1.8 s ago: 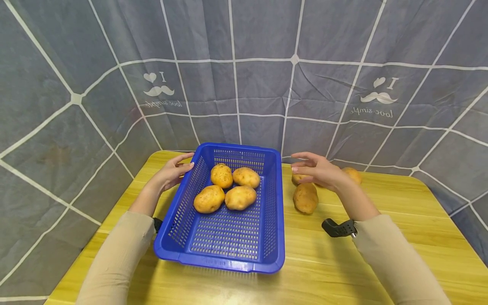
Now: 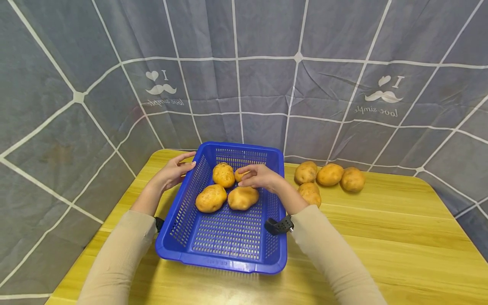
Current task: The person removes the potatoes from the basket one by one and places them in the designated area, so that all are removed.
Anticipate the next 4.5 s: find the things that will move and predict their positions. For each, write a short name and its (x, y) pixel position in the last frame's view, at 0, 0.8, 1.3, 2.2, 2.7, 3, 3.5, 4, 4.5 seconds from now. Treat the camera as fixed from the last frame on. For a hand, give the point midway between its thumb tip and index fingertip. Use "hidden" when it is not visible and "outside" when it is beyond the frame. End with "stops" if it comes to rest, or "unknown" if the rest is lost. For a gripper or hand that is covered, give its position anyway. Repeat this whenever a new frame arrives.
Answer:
yellow potato: (243, 198) (246, 199) (245, 202) (240, 209) (230, 214) (225, 213) (221, 215) (221, 209) (223, 199)
right hand: (236, 179) (241, 191) (238, 195) (232, 203) (223, 207) (220, 206) (216, 205) (216, 199) (221, 189)

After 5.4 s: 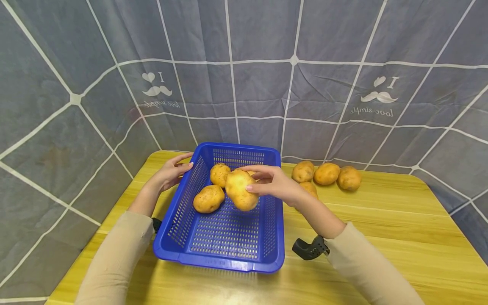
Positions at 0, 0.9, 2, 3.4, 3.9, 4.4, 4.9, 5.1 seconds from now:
yellow potato: (242, 190) (273, 192) (313, 198) (335, 205) (333, 207) (332, 204) (329, 200) (330, 199)
right hand: (241, 179) (276, 181) (318, 187) (339, 197) (338, 197) (338, 195) (336, 192) (336, 191)

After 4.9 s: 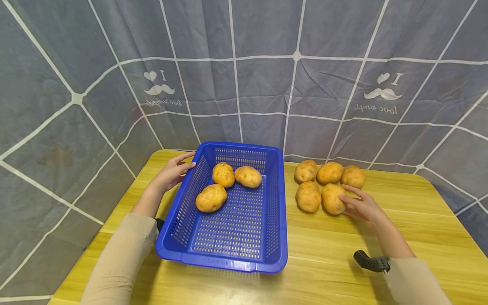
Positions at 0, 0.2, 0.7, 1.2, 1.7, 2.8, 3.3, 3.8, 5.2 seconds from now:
right hand: (339, 191) (339, 190) (337, 190) (340, 191) (348, 181) (316, 164) (297, 157) (275, 155) (246, 162)

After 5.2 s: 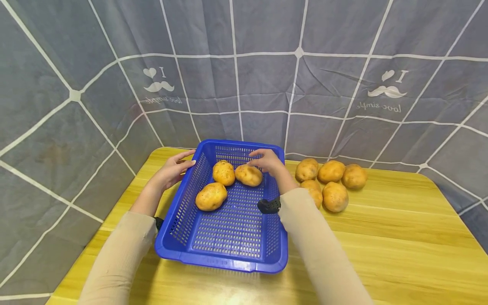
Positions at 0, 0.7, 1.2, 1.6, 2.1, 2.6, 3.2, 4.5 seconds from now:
yellow potato: (249, 175) (249, 175) (247, 180) (246, 181) (244, 181) (241, 181) (237, 182) (243, 189)
right hand: (246, 161) (245, 166) (240, 172) (239, 173) (237, 173) (234, 172) (232, 172) (239, 179)

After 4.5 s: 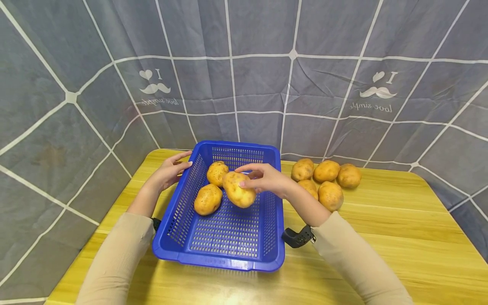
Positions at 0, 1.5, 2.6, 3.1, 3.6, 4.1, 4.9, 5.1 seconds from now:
yellow potato: (239, 189) (274, 191) (302, 193) (311, 194) (322, 196) (332, 199) (345, 202) (348, 203)
right hand: (235, 179) (273, 180) (303, 182) (313, 184) (322, 186) (332, 189) (346, 192) (349, 193)

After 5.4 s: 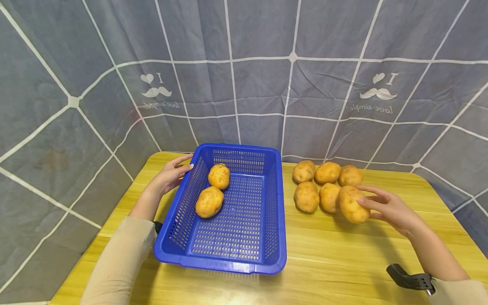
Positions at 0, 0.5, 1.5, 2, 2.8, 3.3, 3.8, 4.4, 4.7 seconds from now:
right hand: (356, 194) (364, 195) (365, 196) (362, 193) (360, 191) (367, 187) (356, 178) (326, 165) (307, 160)

